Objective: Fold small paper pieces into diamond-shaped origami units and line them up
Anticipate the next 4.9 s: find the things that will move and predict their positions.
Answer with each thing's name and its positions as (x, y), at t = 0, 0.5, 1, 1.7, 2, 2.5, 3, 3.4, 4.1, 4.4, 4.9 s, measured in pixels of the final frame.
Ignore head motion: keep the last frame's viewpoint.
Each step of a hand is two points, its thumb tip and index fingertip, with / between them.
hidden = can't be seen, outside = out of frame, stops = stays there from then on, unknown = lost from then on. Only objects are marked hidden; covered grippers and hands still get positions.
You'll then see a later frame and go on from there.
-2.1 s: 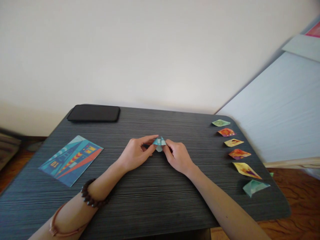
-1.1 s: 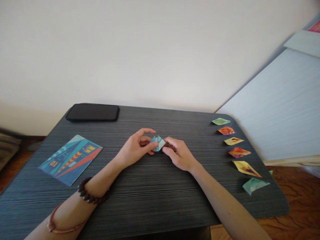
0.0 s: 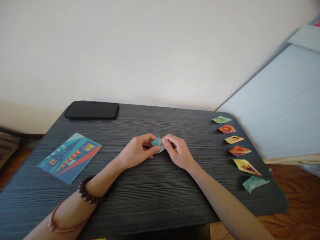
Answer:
teal origami boat: (158, 144) (160, 148) (158, 147) (159, 145) (158, 146) (159, 143) (159, 148) (159, 145) (160, 131) (160, 132) (157, 137)
left hand: (161, 148)/(159, 147) (160, 145)/(160, 150) (160, 142)/(157, 144) (159, 140)/(159, 140) (158, 140)/(157, 143) (158, 141)/(158, 140) (160, 143)/(159, 142) (159, 140)/(159, 140) (147, 129)/(146, 129) (147, 128)/(146, 130) (158, 142)/(154, 138)
right hand: (164, 141)/(163, 148) (162, 143)/(161, 146) (161, 145)/(162, 150) (158, 151)/(161, 159) (156, 153)/(160, 158) (161, 145)/(161, 152) (162, 144)/(162, 145) (163, 142)/(161, 142) (175, 132)/(173, 132) (175, 131)/(173, 131) (169, 136)/(168, 136)

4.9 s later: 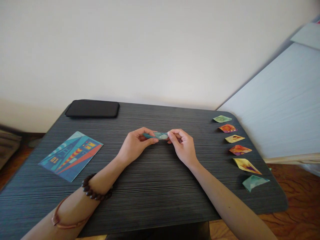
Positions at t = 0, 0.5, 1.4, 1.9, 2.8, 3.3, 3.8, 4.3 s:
left hand: (158, 140)/(154, 136) (155, 138)/(152, 138) (152, 141)/(150, 141) (152, 140)/(149, 142) stops
right hand: (169, 134)/(168, 135) (169, 138)/(170, 139) (159, 152)/(154, 139) (151, 155)/(153, 139) (153, 153)/(153, 139) (158, 152)/(157, 140) (165, 149)/(165, 138) (167, 148)/(171, 134)

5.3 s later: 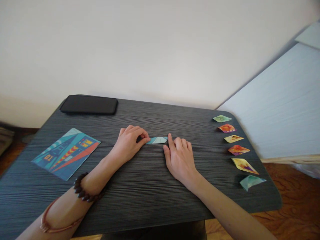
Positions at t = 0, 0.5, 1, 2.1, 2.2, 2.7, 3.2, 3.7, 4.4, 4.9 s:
left hand: (149, 139)/(147, 140) (151, 139)/(148, 140) (155, 146)/(159, 137) (151, 142)/(155, 140) (150, 141)/(154, 141) (154, 142)/(155, 141) (153, 142)/(154, 139) (152, 143)/(154, 145) (152, 140)/(153, 140) (153, 142)/(156, 141)
right hand: (166, 147)/(169, 135) (163, 148)/(164, 136) (166, 141)/(164, 137) (165, 145)/(161, 142) (167, 143)/(163, 141) (160, 148)/(156, 144) (166, 146)/(162, 146) (166, 144)/(163, 145) (166, 144)/(162, 145) (164, 143)/(161, 141)

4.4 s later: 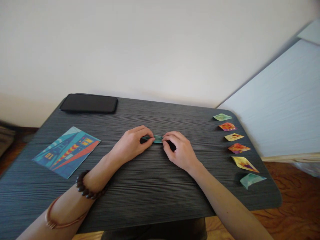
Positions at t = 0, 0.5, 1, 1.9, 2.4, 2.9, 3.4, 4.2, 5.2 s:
teal origami boat: (158, 139) (158, 139) (160, 140) (160, 142) (159, 142) (158, 143) (160, 141) (160, 138) (210, 117)
left hand: (152, 139)/(153, 138) (153, 140)/(156, 139) (156, 142)/(158, 143) (156, 142)/(157, 143) (156, 142)/(157, 143) (155, 146)/(159, 141) (150, 142)/(152, 142) (150, 140)/(149, 137) (167, 140)/(168, 142)
right hand: (166, 142)/(162, 143) (164, 141)/(161, 139) (163, 142)/(163, 142) (166, 144)/(166, 143) (163, 144)/(163, 143) (163, 144)/(162, 143) (171, 143)/(170, 144) (172, 139)/(169, 135) (222, 119)/(221, 120)

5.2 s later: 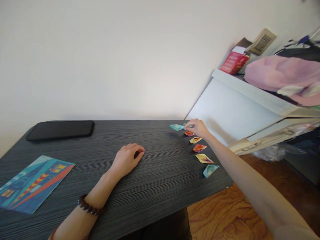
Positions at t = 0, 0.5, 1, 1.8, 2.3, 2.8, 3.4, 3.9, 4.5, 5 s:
blue paper sheet with coral stripe pattern: (34, 183) (34, 183) (34, 183) (25, 184) (92, 151) (133, 142) (135, 151) (130, 156) (129, 157) (127, 159)
left hand: (143, 152)/(144, 153) (142, 154)/(143, 156) (137, 157)/(141, 153) (74, 167)/(72, 160) (97, 153)/(98, 145) (132, 144)/(132, 132) (129, 152)/(127, 140) (125, 153)/(127, 148) (119, 150)/(125, 146) (120, 150)/(124, 146)
right hand: (185, 128)/(186, 128) (184, 128)/(182, 128) (149, 145)/(146, 143) (132, 150)/(129, 147) (127, 155)/(125, 146) (138, 148)/(139, 149) (145, 148)/(144, 144) (145, 157)/(130, 151) (142, 158)/(129, 154) (144, 160)/(127, 159)

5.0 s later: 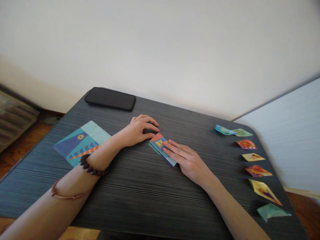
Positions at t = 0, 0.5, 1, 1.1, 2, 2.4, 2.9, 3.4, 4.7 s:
right hand: (179, 157)/(162, 149) (178, 157)/(161, 152) (171, 160)/(158, 154) (171, 160)/(159, 154) (170, 161)/(158, 155) (170, 161)/(158, 154) (176, 159)/(159, 153) (169, 152)/(162, 147) (174, 148)/(170, 147)

